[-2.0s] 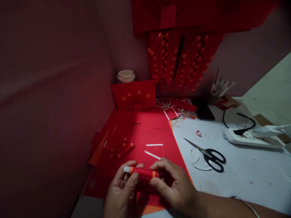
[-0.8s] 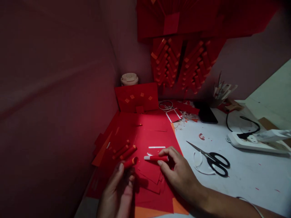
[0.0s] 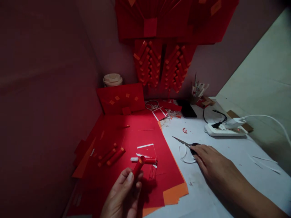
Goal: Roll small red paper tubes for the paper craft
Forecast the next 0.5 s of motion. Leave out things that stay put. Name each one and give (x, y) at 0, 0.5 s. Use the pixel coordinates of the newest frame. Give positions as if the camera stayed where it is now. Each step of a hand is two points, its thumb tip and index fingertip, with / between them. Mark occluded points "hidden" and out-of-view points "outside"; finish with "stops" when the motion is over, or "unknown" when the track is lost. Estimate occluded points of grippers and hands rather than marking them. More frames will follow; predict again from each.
red paper tube with orange bands: (138, 167) (140, 150)
black-handled scissors: (191, 147) (202, 144)
left hand: (134, 178)/(128, 171) (136, 157)/(136, 148)
right hand: (196, 155)/(189, 149) (204, 152)/(194, 145)

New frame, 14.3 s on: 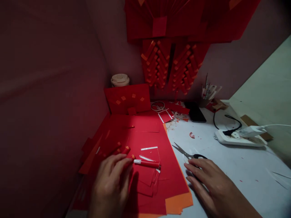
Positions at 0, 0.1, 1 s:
red marker with white cap: (147, 163) (147, 163) (173, 161)
left hand: (128, 163)/(131, 158) (141, 177)/(144, 179) (147, 180)/(144, 165)
right hand: (195, 177)/(184, 167) (188, 180)/(176, 171) (184, 166)/(177, 167)

